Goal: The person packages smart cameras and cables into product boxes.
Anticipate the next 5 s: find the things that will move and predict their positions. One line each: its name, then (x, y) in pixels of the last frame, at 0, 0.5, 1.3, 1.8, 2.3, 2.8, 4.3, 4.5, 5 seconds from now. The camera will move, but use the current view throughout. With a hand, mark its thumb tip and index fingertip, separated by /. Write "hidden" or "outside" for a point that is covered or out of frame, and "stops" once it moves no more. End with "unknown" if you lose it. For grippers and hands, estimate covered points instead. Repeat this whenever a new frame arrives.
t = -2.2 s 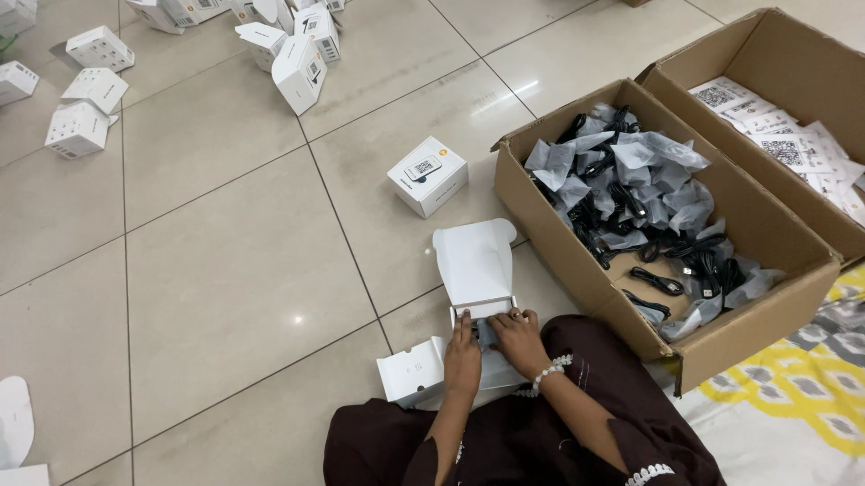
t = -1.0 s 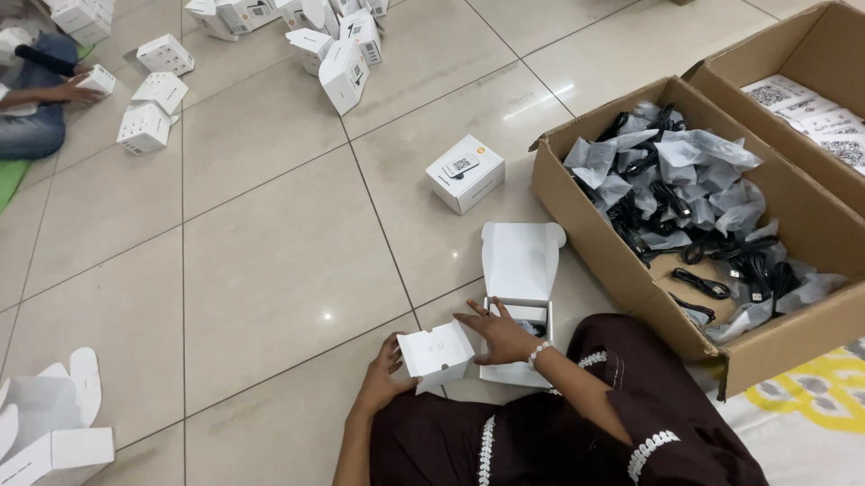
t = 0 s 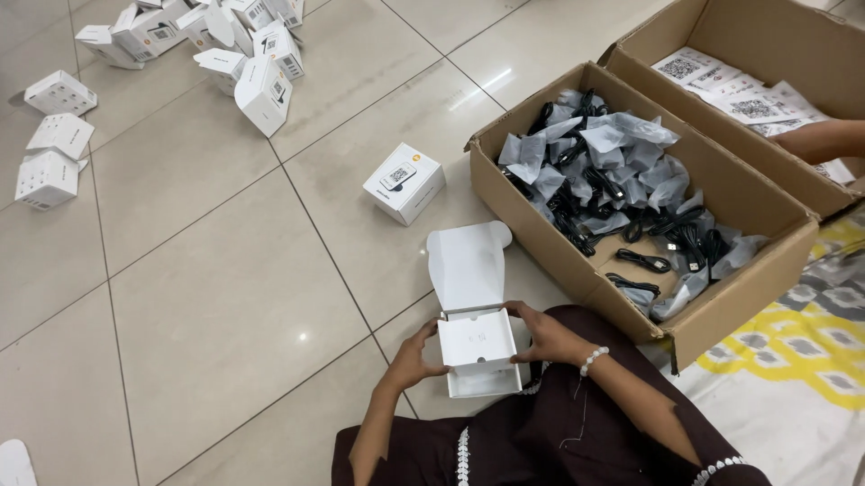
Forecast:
white camera product box: (482, 351) (482, 351) (485, 355) (469, 330) (474, 339) (481, 343) (454, 365) stops
left hand: (452, 374)/(438, 319) (453, 371)/(446, 316) (467, 374)/(442, 309) (437, 307)/(420, 303) (448, 339)/(447, 336) (478, 387)/(413, 340) (418, 355)/(423, 351) (418, 355)/(422, 338) (449, 388)/(416, 342)
right hand: (511, 364)/(503, 305) (515, 365)/(509, 309) (499, 365)/(480, 296) (475, 283)/(484, 261) (499, 317)/(488, 282) (532, 353)/(539, 301) (484, 335)/(474, 323) (478, 340)/(471, 322) (475, 374)/(470, 321)

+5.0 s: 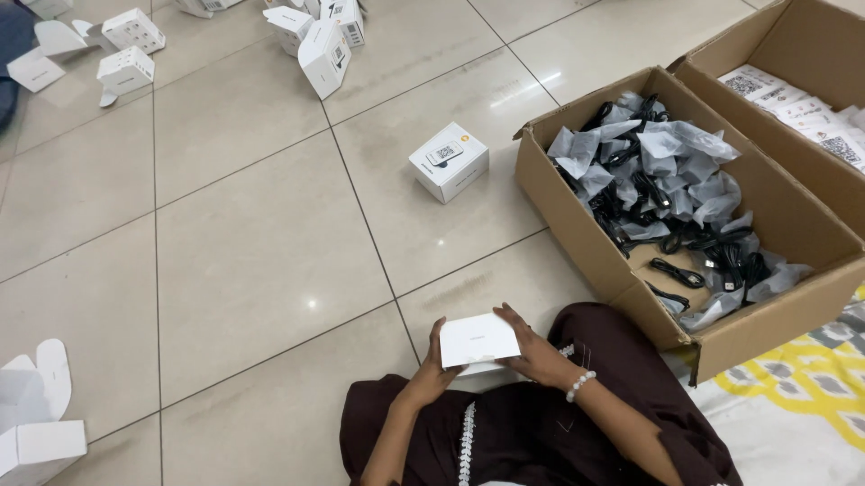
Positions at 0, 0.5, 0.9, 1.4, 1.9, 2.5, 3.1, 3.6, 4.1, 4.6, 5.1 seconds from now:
white camera product box: (478, 343) (480, 340) (489, 292) (525, 293) (859, 402) (827, 411) hidden hidden hidden hidden hidden
white camera product box: (449, 162) (449, 162) (449, 162) (449, 162) (449, 162) (449, 162) (447, 167) (452, 278) (446, 340) (437, 313) (452, 316)
left hand: (469, 364)/(443, 316) (429, 352)/(438, 331) (463, 324)/(452, 315) (520, 338)/(479, 302) (722, 443)/(724, 401) (597, 341)/(604, 328) (438, 330)/(415, 321) (414, 324)/(403, 312) (392, 342)/(394, 336) (411, 336)/(403, 329) (407, 347)/(403, 309)
right hand: (497, 355)/(500, 304) (512, 351)/(508, 322) (544, 303)/(535, 287) (570, 324)/(584, 289) outside outside (442, 189)/(450, 166) (432, 302)/(442, 275) (464, 326)/(481, 314) (461, 333)/(469, 325) (461, 286)/(452, 256)

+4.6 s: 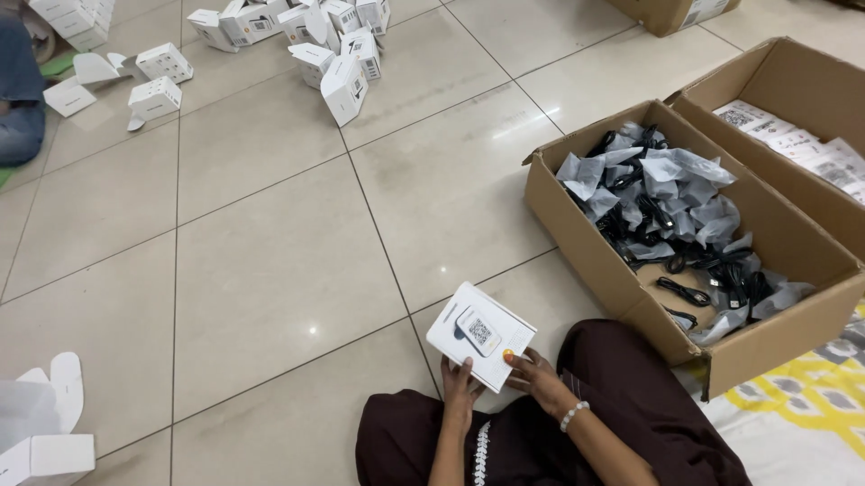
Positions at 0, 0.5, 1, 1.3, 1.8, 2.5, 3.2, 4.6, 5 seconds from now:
white camera product box: (480, 336) (506, 337) (467, 333) (480, 323) (497, 363) (509, 357) (527, 354) (518, 345) (525, 337)
white cardboard insert: hidden hidden hidden hidden hidden (508, 356) (502, 311) (445, 379) (445, 379)
coiled black USB cable: (684, 292) (684, 292) (684, 292) (684, 292) (684, 292) (684, 292) (684, 292) (667, 300) (610, 309)
left hand: (460, 358)/(446, 352) (467, 366)/(453, 330) (459, 363)/(467, 354) (473, 358)/(462, 343) (460, 375)/(475, 379) (487, 376)/(483, 372) (474, 361)/(463, 356) (550, 366)/(546, 369) (564, 351)/(557, 354)
right hand: (511, 355)/(513, 349) (522, 306)/(507, 278) (541, 346)/(528, 341) (516, 353)/(510, 352) (535, 401)/(524, 377) (493, 312)/(490, 288) (531, 339)/(515, 287) (672, 295)/(666, 275) (665, 305)/(659, 302)

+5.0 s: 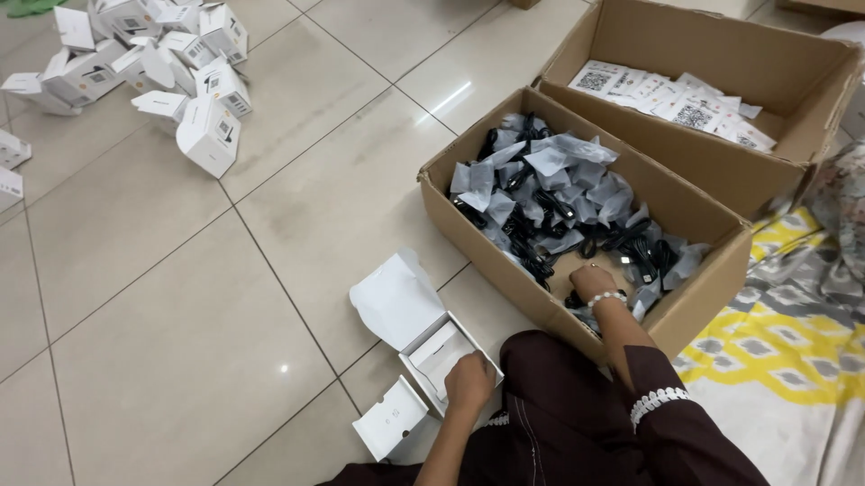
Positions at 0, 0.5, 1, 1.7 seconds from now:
coiled black USB cable: (527, 302) (451, 341) (435, 371) (435, 371)
left hand: (489, 365)/(484, 367) (450, 355)/(442, 337) (480, 324)/(486, 315) (583, 330)/(569, 332)
right hand: (580, 279)/(574, 277) (465, 336)/(459, 329) (496, 314)/(495, 302) (575, 316)/(571, 313)

